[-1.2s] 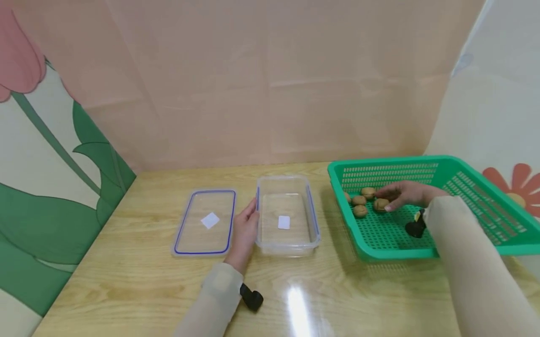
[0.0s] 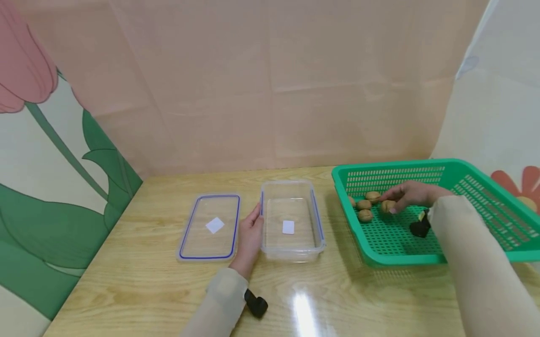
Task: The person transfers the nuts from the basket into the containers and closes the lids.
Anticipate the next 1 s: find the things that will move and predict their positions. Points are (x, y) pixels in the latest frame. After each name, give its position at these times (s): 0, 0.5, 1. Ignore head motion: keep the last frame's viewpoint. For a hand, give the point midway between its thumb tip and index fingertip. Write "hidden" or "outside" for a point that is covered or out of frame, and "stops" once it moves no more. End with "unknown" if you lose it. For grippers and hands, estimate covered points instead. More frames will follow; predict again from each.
large round walnut: (388, 206) (385, 196) (372, 180)
right hand: (395, 206) (393, 195) (383, 179)

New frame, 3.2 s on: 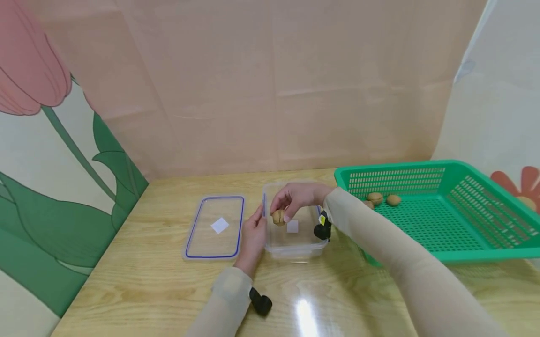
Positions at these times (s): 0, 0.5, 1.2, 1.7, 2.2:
large round walnut: (278, 217) (280, 231) (282, 235) stops
right hand: (287, 217) (290, 231) (291, 235) (287, 218) (298, 193)

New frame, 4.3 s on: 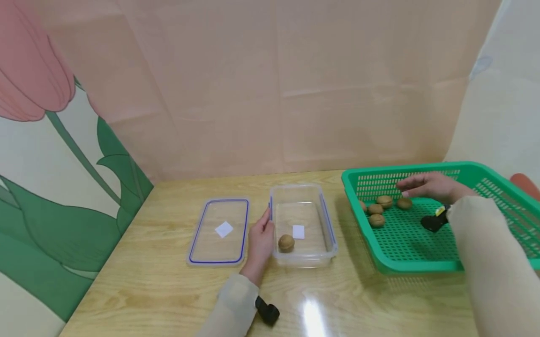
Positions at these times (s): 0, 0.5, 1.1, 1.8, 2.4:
small walnut: (404, 203) (404, 203) (400, 205) (401, 196) (401, 178)

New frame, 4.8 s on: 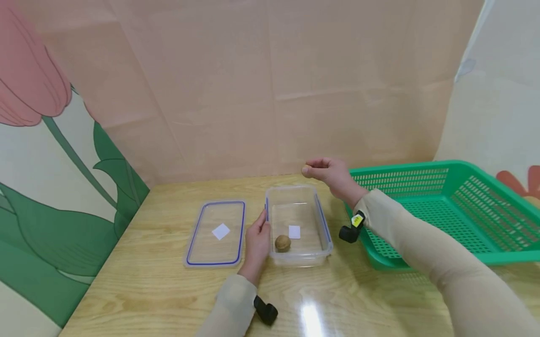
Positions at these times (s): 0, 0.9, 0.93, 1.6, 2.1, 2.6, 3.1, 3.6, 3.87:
small walnut: hidden (282, 182) (281, 183) (278, 201) (277, 212) stops

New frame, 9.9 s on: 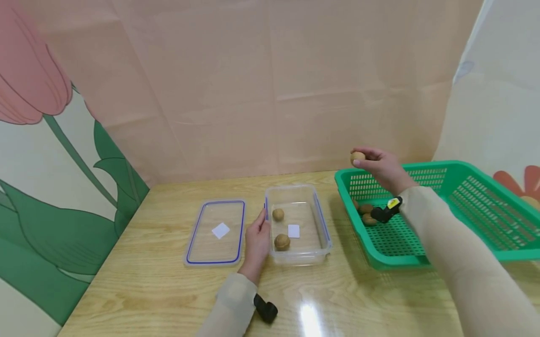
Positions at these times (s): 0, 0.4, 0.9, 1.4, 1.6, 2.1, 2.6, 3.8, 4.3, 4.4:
oval walnut: hidden (346, 159) (328, 162) (310, 173) (303, 176) (291, 192) (292, 204) hidden (293, 216) (293, 216)

